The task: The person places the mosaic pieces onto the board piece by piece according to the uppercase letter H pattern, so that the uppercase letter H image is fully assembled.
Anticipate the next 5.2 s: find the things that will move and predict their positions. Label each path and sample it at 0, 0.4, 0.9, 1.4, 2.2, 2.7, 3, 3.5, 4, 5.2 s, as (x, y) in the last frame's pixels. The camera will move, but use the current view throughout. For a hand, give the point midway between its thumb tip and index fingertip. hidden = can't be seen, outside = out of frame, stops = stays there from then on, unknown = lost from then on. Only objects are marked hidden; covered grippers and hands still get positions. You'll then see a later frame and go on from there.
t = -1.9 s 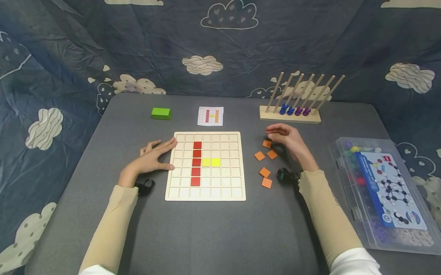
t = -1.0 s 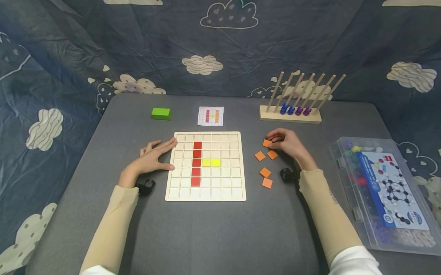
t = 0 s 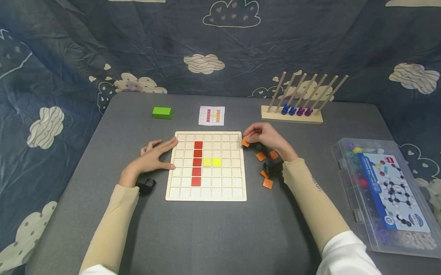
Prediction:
orange square mosaic tile: (246, 142) (228, 144) stops
orange square mosaic tile: (274, 154) (274, 154) (274, 154) (274, 154) (274, 154) (273, 155) (275, 155) (262, 150) (230, 151) (226, 154)
right hand: (251, 137) (233, 140) (232, 141) (254, 138) (283, 145) (279, 152) (280, 152) (268, 147) (237, 148) (255, 142)

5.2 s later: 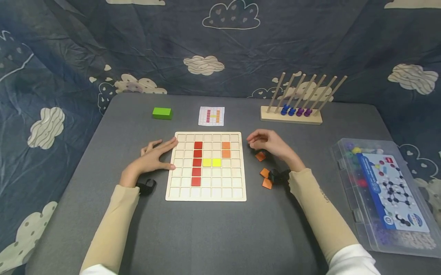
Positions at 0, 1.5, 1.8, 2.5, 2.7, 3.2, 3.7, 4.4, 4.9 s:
orange square mosaic tile: (260, 156) (261, 157) (261, 157) (234, 159) (228, 162) stops
right hand: (255, 142) (267, 154) (267, 154) (241, 156) (234, 158) (236, 158) (259, 153) (274, 162) (271, 170)

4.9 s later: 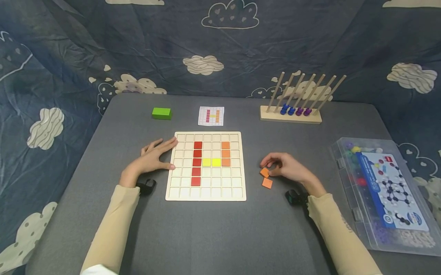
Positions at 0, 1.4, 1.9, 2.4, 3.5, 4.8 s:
orange square mosaic tile: (265, 173) (229, 170) stops
orange square mosaic tile: (267, 183) (267, 183) (267, 183) (267, 183) (267, 183) (244, 175)
right hand: (270, 169) (236, 166) (234, 166) (249, 162) (272, 179) (251, 170)

